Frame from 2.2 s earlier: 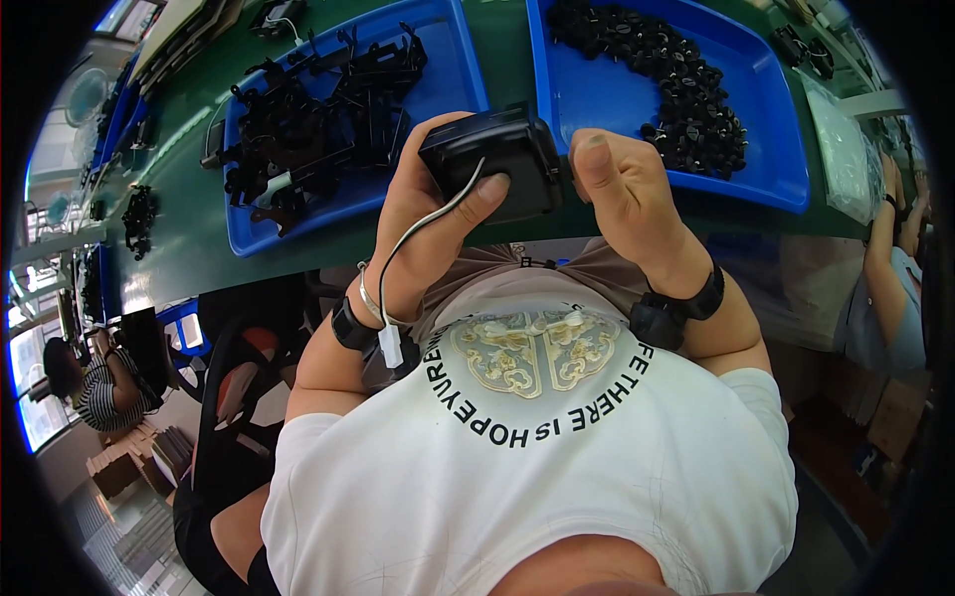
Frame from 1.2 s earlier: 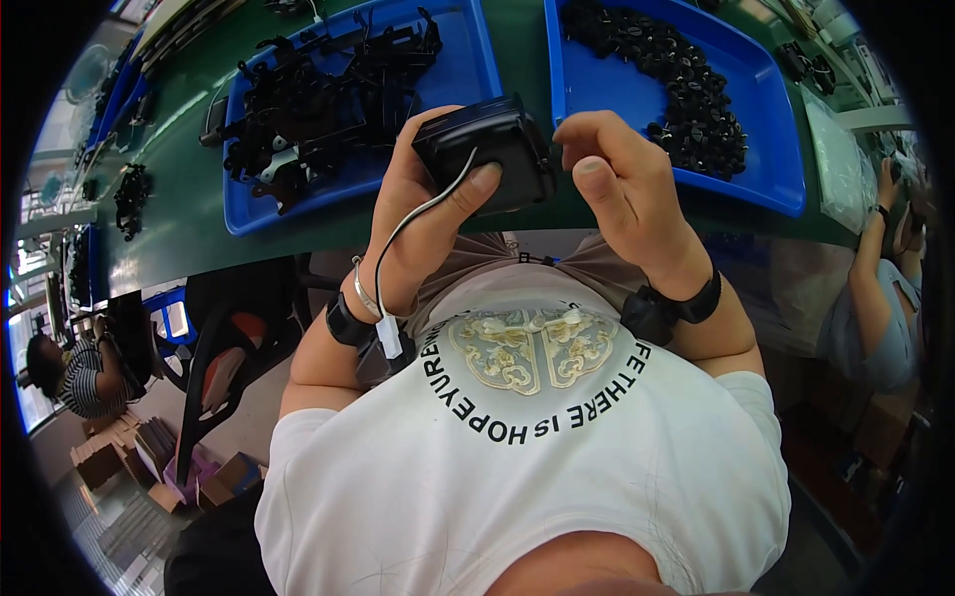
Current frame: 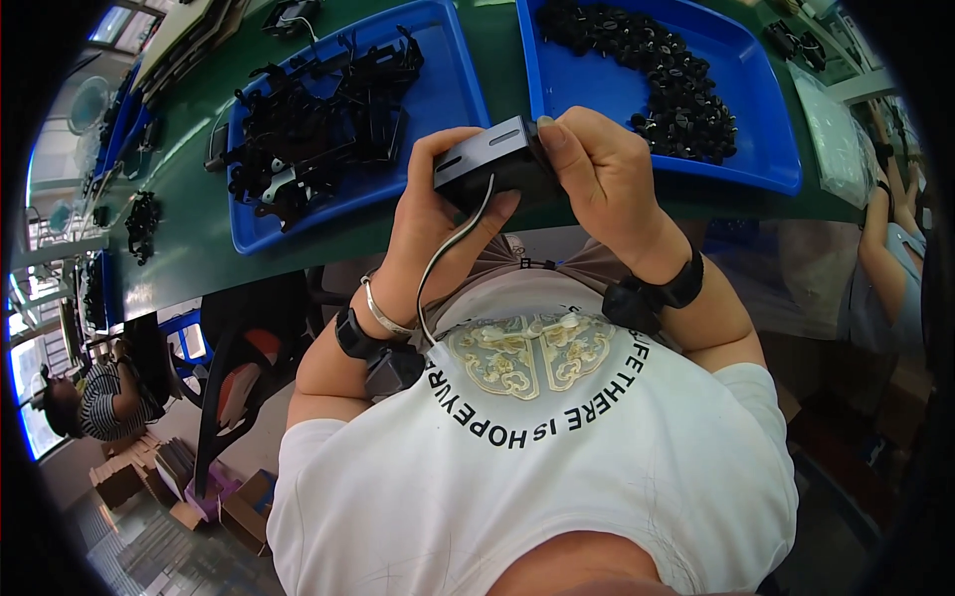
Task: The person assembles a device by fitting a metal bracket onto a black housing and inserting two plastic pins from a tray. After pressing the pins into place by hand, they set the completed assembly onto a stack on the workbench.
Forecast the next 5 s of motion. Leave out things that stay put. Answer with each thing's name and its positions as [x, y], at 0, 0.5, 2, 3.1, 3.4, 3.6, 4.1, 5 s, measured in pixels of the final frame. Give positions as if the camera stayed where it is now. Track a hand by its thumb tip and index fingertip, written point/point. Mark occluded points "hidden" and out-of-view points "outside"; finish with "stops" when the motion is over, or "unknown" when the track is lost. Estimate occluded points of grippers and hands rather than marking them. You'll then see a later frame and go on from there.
black housing with fitted bracket and white cable: [497, 167] [497, 168] [449, 140] [453, 134] [458, 141] [463, 141] [475, 140] [522, 157]
left hand: [509, 197]/[474, 133] [507, 197]/[482, 140] [469, 160]/[439, 125] [469, 155]/[442, 121] [481, 158]/[451, 123] unknown
right hand: [544, 128]/[559, 158] [551, 136]/[559, 140] [519, 204]/[524, 97] [524, 209]/[516, 103] unknown

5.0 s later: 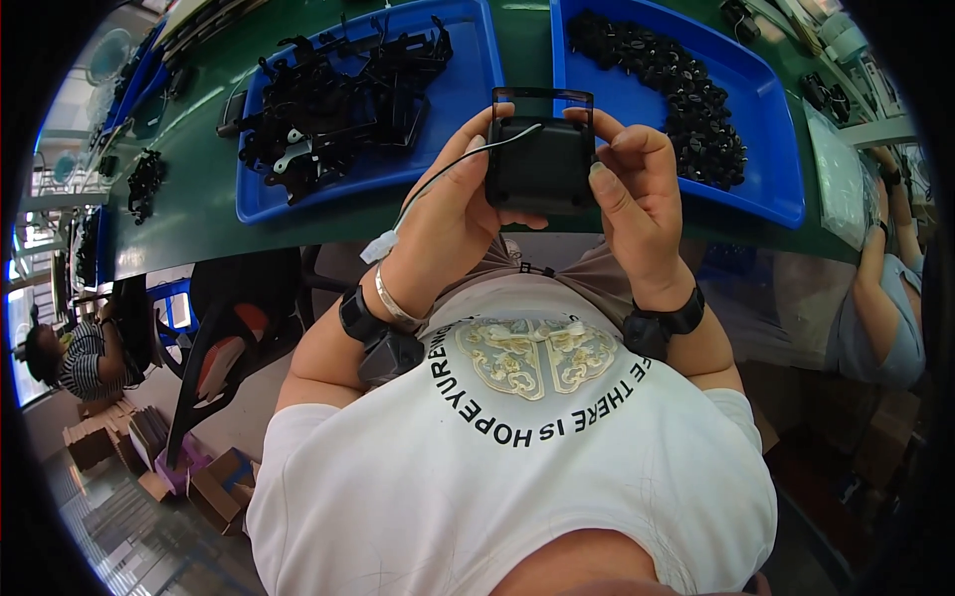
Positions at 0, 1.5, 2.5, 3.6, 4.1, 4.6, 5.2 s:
black housing with fitted bracket and white cable: [540, 158] [579, 106] outside outside stops
black housing with white cable: hidden hidden outside outside hidden [459, 145] [404, 212]
left hand: [479, 150]/[510, 108] [503, 87]/[530, 70] [571, 127]/[581, 103] [579, 136]/[589, 112] [540, 56]/[537, 36] [442, 156]/[483, 109] [403, 207]/[418, 176]
right hand: [597, 169]/[611, 136] [634, 109]/[599, 73] outside outside outside [502, 196]/[468, 87] [426, 60]/[422, 41]

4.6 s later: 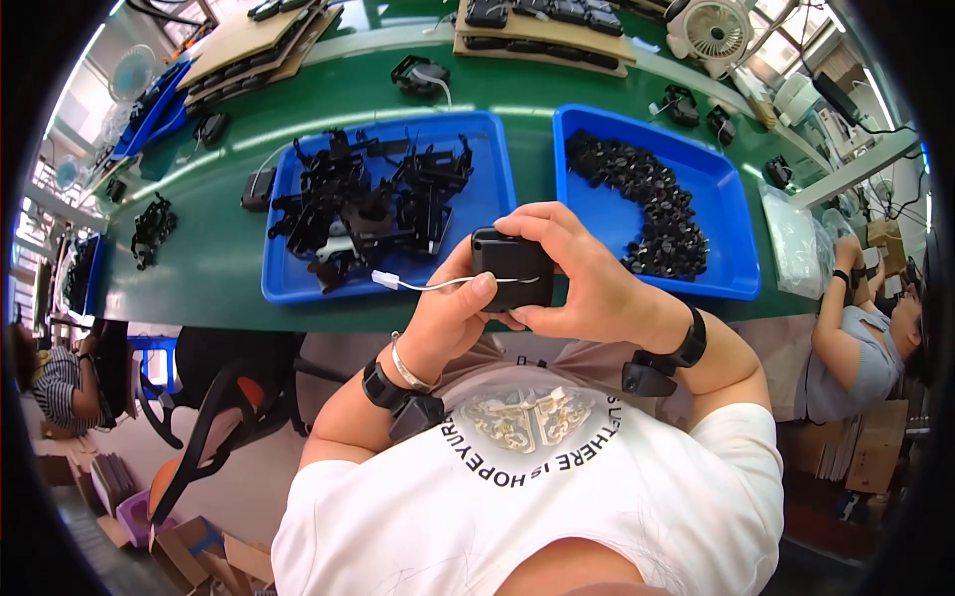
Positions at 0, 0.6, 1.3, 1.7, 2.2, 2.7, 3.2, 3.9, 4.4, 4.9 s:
black housing with white cable: [512, 268] [449, 315] [461, 297] [497, 306] [496, 303] [484, 272] [494, 295] stops
black U-shaped metal bracket: [445, 164] [431, 172] [545, 322] [545, 319] [539, 313] [528, 299] [500, 349] [494, 345] [493, 352] [525, 354]
black round-headed pin: hidden hidden hidden hidden hidden hidden hidden hidden [601, 208] [562, 306]
left hand: [489, 272]/[510, 231] [441, 309]/[450, 282] [442, 283]/[457, 263] [474, 278]/[489, 271] [475, 280]/[477, 260] [478, 282]/[453, 234] [491, 301]/[475, 252] [490, 297]/[476, 255] [490, 305]/[477, 261] [509, 319]/[489, 259]
right hand: [526, 304]/[508, 216] [455, 176]/[451, 157] [570, 313]/[548, 302] [554, 292]/[536, 300] [545, 290]/[532, 288] [510, 301]/[510, 286] [655, 228]/[659, 202] [616, 206]/[607, 191] [612, 217]/[605, 205] [566, 314]/[565, 291]

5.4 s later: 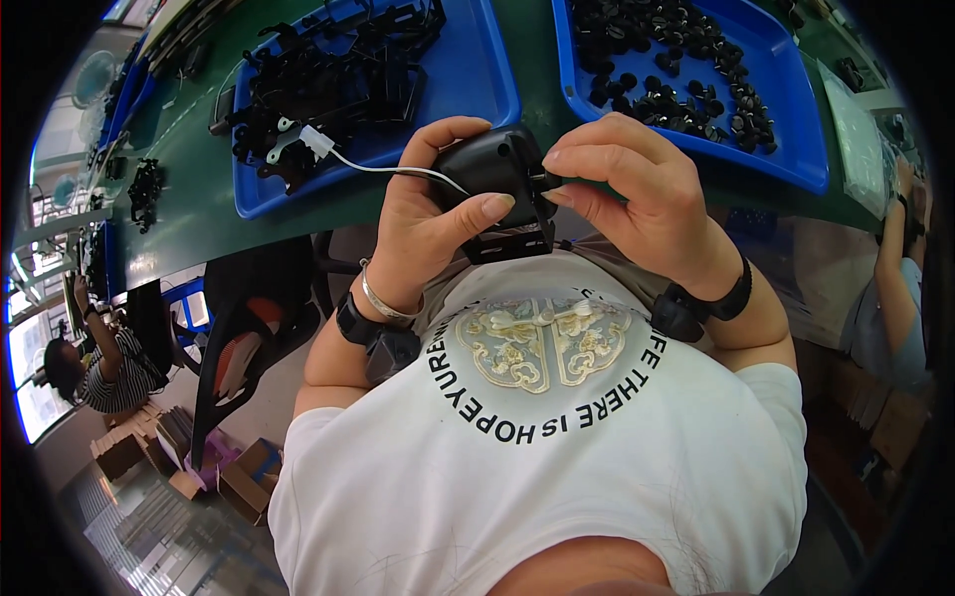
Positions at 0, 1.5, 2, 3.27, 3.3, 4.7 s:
black housing with white cable: [489, 179] [498, 165] stops
black U-shaped metal bracket: [507, 246] [517, 234] [518, 227] stops
black round-headed pin: [549, 180] [559, 166] [564, 157] [559, 152] [556, 152] [548, 151]
left hand: [511, 204]/[478, 123] [527, 200]/[490, 115] [530, 194]/[489, 111] stops
right hand: [560, 190]/[558, 162] [564, 174]/[569, 158] [574, 164]/[575, 152] [566, 159]/[567, 146] [571, 155]/[571, 142] [552, 171]/[571, 155]

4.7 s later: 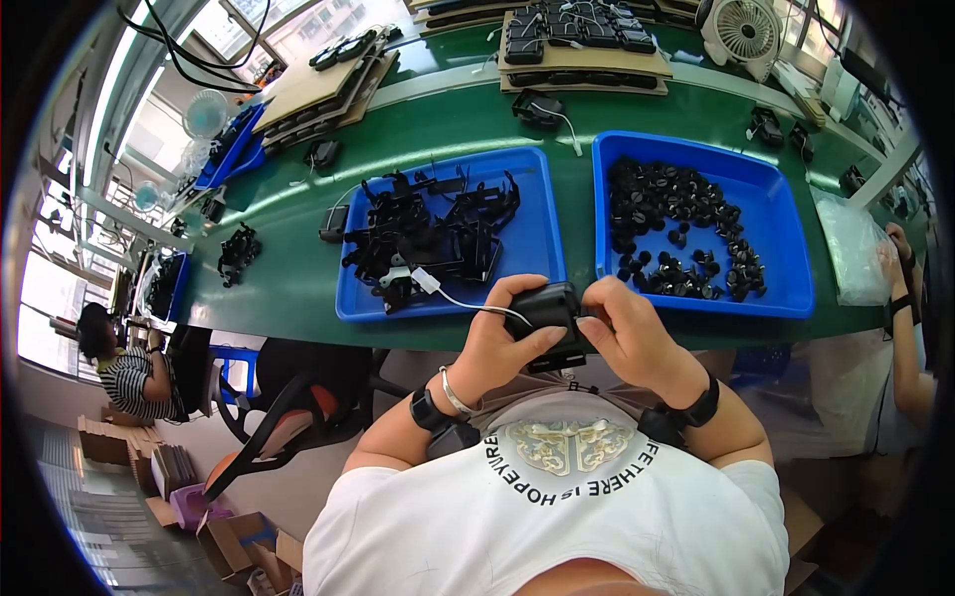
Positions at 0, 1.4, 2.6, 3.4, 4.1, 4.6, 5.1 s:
black housing with white cable: [543, 313] [557, 327] [535, 285] [537, 281] [520, 269] [531, 277] [541, 286]
black U-shaped metal bracket: [557, 361] [570, 366] [558, 309] hidden hidden [551, 320] [564, 321]
black round-headed pin: [579, 310] hidden [560, 284] [558, 277] [557, 271] [564, 273] [571, 274]
left hand: [561, 337]/[544, 284] [563, 356]/[559, 293] [550, 302]/[530, 267] [544, 292]/[527, 264] [537, 291]/[521, 266] [544, 297]/[528, 267] [560, 307]/[543, 275]
right hand: [580, 324]/[595, 313] [567, 338]/[576, 302] [562, 345]/[571, 282] [555, 335]/[557, 288] [551, 313]/[555, 272] [566, 288]/[573, 264] [580, 292]/[583, 277]

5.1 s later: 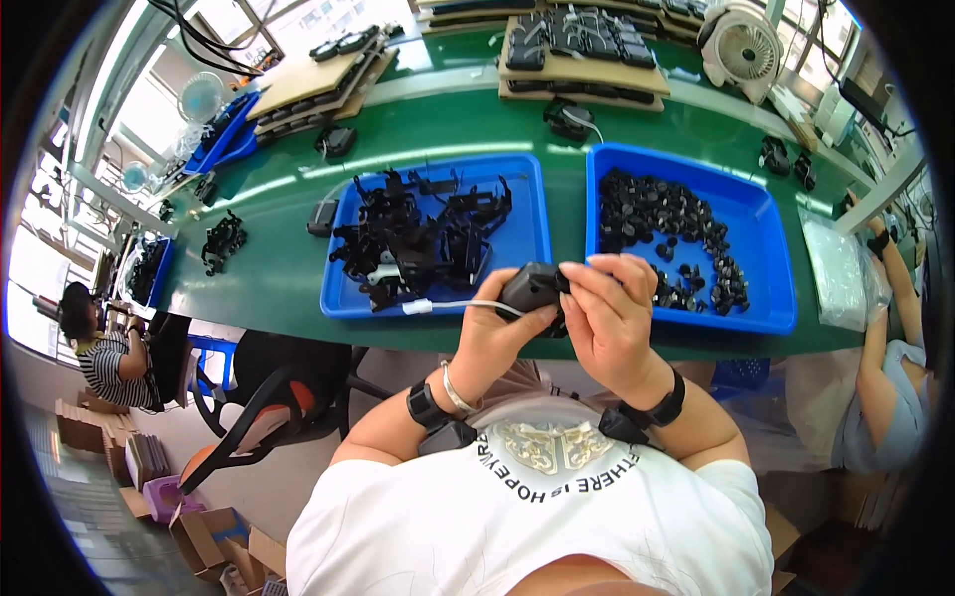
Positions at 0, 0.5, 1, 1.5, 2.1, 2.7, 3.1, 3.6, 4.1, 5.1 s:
black housing with white cable: [531, 292] [545, 301] [532, 303] [527, 298] [523, 309] [529, 306] [560, 319] [615, 347] [604, 305] [531, 261]
black U-shaped metal bracket: [552, 328] [562, 347] [542, 353] [540, 349] [537, 359] [535, 360] [568, 371] [614, 397] [603, 355] [545, 307]
left hand: [549, 313]/[533, 280] [550, 315]/[529, 271] [540, 317]/[520, 277] [532, 314]/[508, 273] [530, 321]/[507, 280] [538, 326]/[517, 282] [568, 336]/[543, 288] [622, 369]/[606, 312] [612, 329]/[594, 272] [535, 275]/[508, 234]
right hand: [571, 299]/[575, 286] [581, 292]/[574, 257] [564, 305]/[562, 281] [561, 305]/[557, 274] [557, 318]/[552, 284] [562, 311]/[551, 284] [596, 328]/[586, 291] [654, 354]/[641, 317] [641, 309]/[628, 279] [566, 300]/[564, 250]

